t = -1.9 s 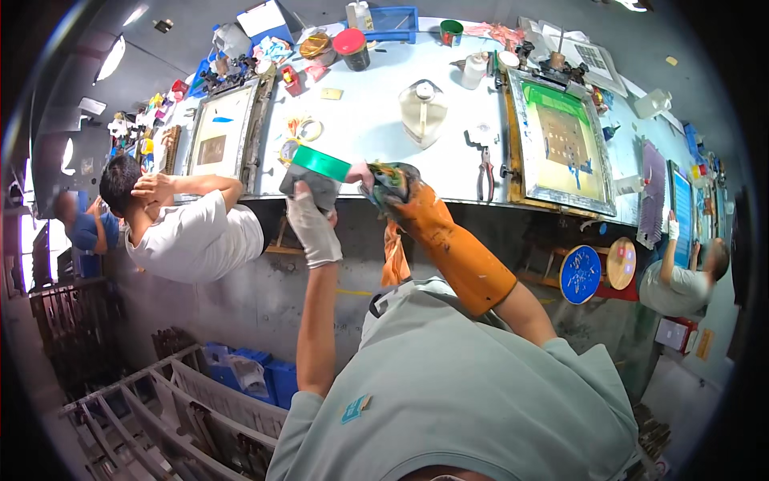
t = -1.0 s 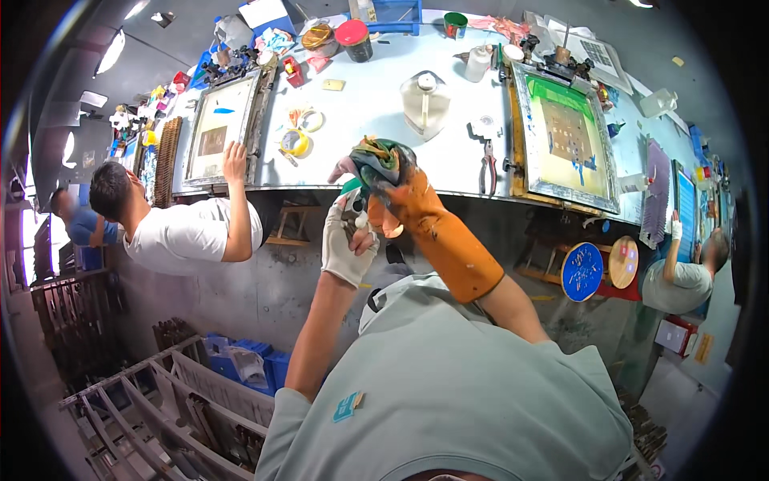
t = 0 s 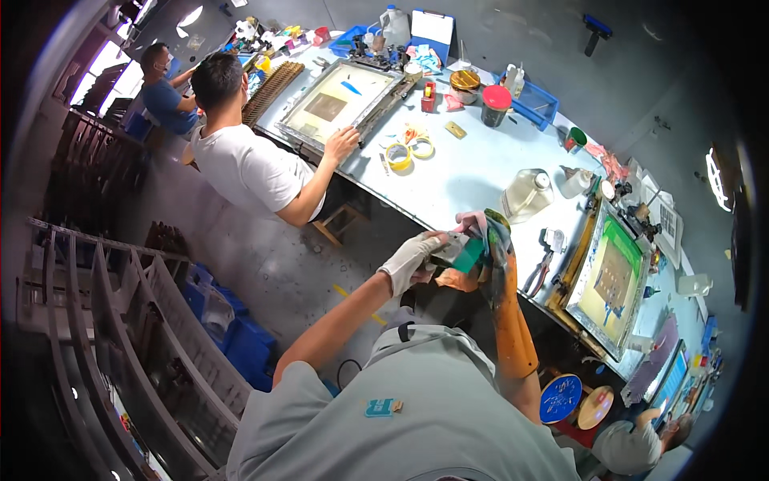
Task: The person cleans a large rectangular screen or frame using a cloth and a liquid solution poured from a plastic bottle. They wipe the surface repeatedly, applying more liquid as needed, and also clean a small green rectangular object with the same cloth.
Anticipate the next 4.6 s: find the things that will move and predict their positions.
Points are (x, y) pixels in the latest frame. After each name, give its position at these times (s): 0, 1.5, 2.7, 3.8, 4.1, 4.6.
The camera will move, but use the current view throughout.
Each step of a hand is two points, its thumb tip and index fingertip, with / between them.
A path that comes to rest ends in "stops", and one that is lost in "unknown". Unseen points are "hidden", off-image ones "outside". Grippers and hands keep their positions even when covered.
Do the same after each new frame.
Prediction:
green-bladed metal squeegee: (460, 251) (447, 231) (450, 235) (427, 235) (437, 247) (446, 232)
bundle of stained multicolored rags: (490, 238) (499, 234) (495, 217) (491, 232) (468, 240) (478, 244)
long orange rubber glove: (511, 319) (522, 324) (507, 305) (516, 322) (490, 329) (495, 332)
left hand: (442, 234)/(446, 240) (435, 229)/(432, 218) (432, 227)/(440, 245) (415, 233)/(410, 243) (436, 232)/(439, 230) (431, 227)/(434, 222)
right hand: (492, 235)/(478, 218) (494, 241)/(498, 218) (487, 217)/(490, 204) (492, 242)/(491, 210) (455, 249)/(467, 228) (468, 261)/(480, 235)

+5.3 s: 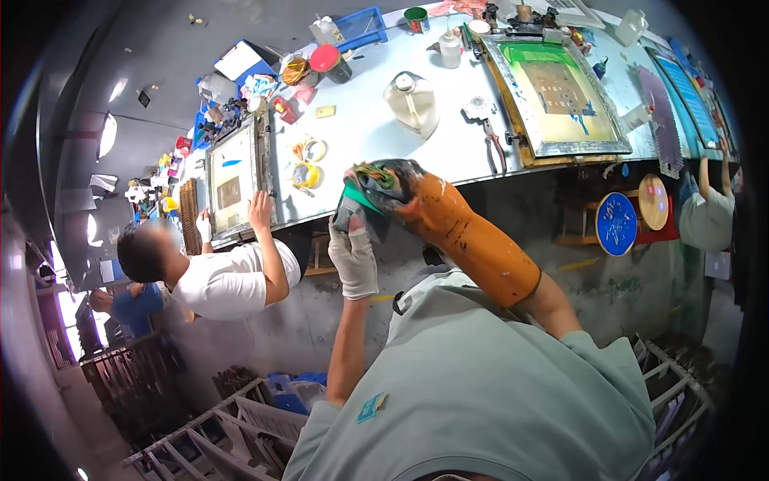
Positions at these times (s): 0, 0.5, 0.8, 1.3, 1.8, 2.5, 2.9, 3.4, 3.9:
green-bladed metal squeegee: (361, 208) (345, 203) (351, 219) (365, 233) (381, 218) (395, 169) stops
bundle of stained multicolored rags: (381, 184) (393, 187) (388, 170) (360, 150) outside outside (464, 20) (465, 1) (460, 6)
brownish-pink rag: hidden hidden hidden hidden hidden (445, 42) (445, 42) (455, 12) (454, 16)
long orange rubber glove: (469, 238) (476, 250) (462, 241) (435, 230) (472, 41) outside (510, 14) (511, 3) (509, 1)
left hand: (350, 218)/(344, 206) (332, 213)/(348, 214) (335, 225)/(353, 226) (358, 230)/(368, 231) (380, 213)/(383, 219) (379, 168)/(389, 187) (370, 177)/(385, 190) (367, 180)/(377, 194) (369, 182)/(378, 195)
right hand: (384, 206)/(378, 178) (388, 199)/(381, 177) (372, 184)/(366, 162) (351, 144)/(343, 144) outside outside (474, 29)/(474, 27) (476, 0)/outside (471, 4)/outside

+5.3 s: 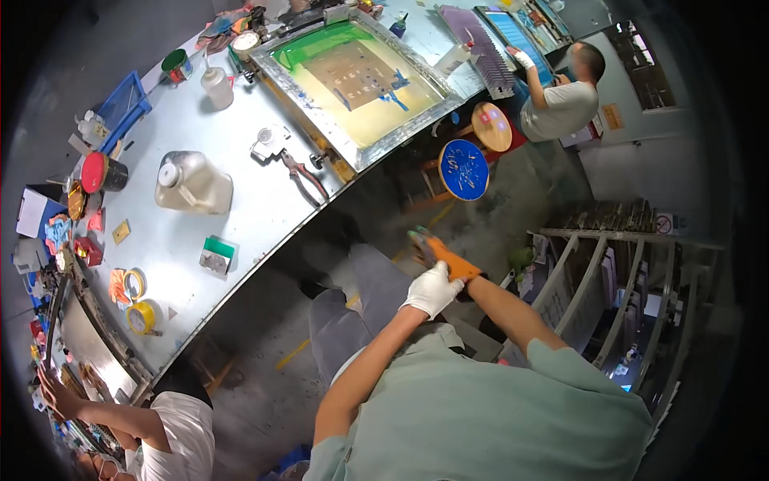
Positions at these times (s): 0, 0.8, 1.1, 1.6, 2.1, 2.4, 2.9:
long orange rubber glove: (445, 256) (418, 191) (437, 181) hidden hidden hidden hidden
left hand: (457, 278)/(442, 271) (426, 199)/(421, 199) (453, 197)/(450, 196) (403, 226)/(398, 229) (403, 268)/(404, 269) (402, 260)/(404, 261) (367, 295)/(368, 295)
right hand: (422, 244)/(419, 232) (409, 202)/(401, 199) (458, 181)/(455, 184) (412, 179)/(419, 177) (450, 175)/(453, 173) (453, 170)/(456, 167) (370, 230)/(363, 232)

